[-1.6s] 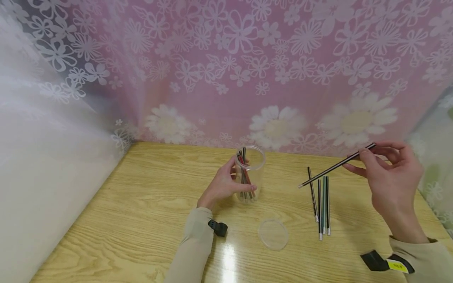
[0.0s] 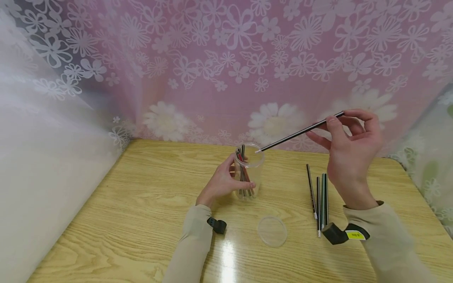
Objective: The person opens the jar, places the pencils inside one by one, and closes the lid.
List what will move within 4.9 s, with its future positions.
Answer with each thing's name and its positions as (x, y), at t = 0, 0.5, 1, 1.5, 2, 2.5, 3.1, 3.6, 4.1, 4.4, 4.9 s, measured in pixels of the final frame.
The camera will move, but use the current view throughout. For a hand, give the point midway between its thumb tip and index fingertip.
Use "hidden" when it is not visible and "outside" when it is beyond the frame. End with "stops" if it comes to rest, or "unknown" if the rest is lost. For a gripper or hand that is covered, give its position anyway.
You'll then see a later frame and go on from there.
black and silver striped pencil: (300, 132) (280, 137) (265, 145) (258, 150) (251, 157) (247, 164) (246, 169) stops
right hand: (339, 115) (308, 120) (287, 128) (277, 130) (262, 141) (256, 148) (252, 152) (249, 149) (261, 140) (282, 135) (303, 142)

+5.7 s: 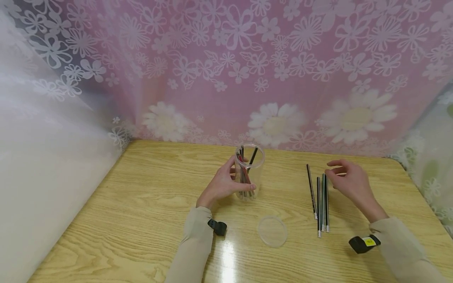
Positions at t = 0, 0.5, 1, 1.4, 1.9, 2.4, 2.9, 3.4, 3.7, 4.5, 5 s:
black pencil with white end: (327, 203) (327, 203) (327, 203) (334, 208) (338, 209) (340, 198) (338, 182) (339, 170) (340, 165) (336, 152) (330, 147)
right hand: (329, 166) (333, 175) (332, 181) (333, 183) (337, 181) (345, 168) (352, 158) (360, 152) (364, 146) (370, 138) (365, 139)

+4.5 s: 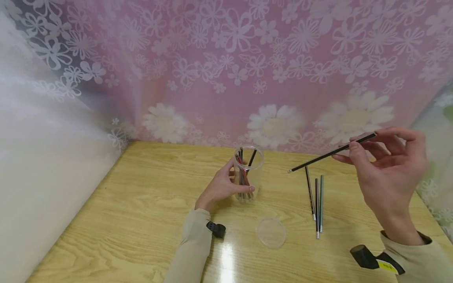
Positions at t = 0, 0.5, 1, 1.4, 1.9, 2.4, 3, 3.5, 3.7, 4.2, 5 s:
black pencil with white end: (333, 153) (324, 148) (300, 147) (284, 146) (262, 153) (254, 156) (246, 165) (244, 170) (244, 171) (242, 171) hidden
right hand: (367, 139) (362, 140) (333, 141) (311, 138) (279, 141) (267, 143) (255, 151) (251, 155) (250, 156) (247, 151) (297, 155)

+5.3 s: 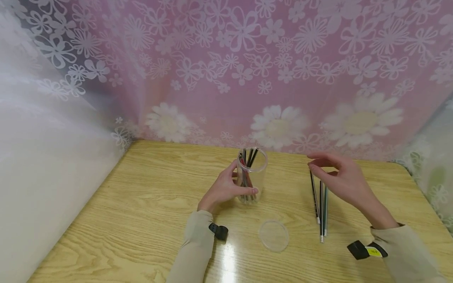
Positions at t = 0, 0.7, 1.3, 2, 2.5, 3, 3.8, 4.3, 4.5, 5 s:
teal pencil with white end: (326, 208) (326, 208) (326, 208) (326, 208) (326, 207) (333, 210) (338, 195) (332, 180) (330, 174) (323, 161)
right hand: (312, 162) (330, 173) (332, 177) (332, 180) (332, 183) (334, 184) (343, 165) (346, 154) (347, 150) (352, 142)

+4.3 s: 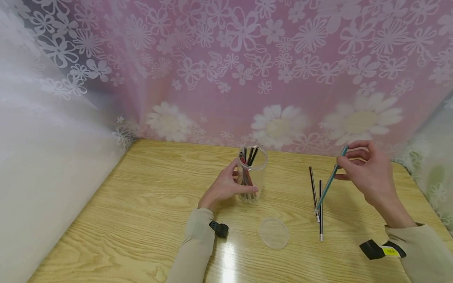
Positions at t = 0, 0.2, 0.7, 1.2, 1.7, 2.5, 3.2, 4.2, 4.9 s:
teal pencil with white end: (331, 178) (329, 172) (322, 159) (321, 142) (311, 134) (281, 142) (264, 152) (254, 164) (251, 168)
right hand: (345, 154) (346, 149) (351, 141) (357, 129) (347, 119) (304, 129) (279, 139) (264, 148) (258, 153)

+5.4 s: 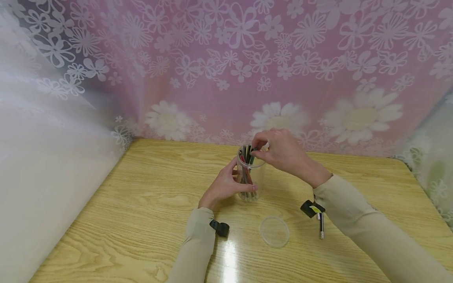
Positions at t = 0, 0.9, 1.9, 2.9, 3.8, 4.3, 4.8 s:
teal pencil with white end: (251, 168) (250, 178) hidden hidden hidden hidden hidden
dark navy pencil with white end: (321, 222) (321, 222) (321, 222) (322, 208) (328, 211) (331, 206) (331, 197)
right hand: (257, 153) (269, 155) (321, 172) (324, 179) (327, 182) (332, 174) (335, 162)

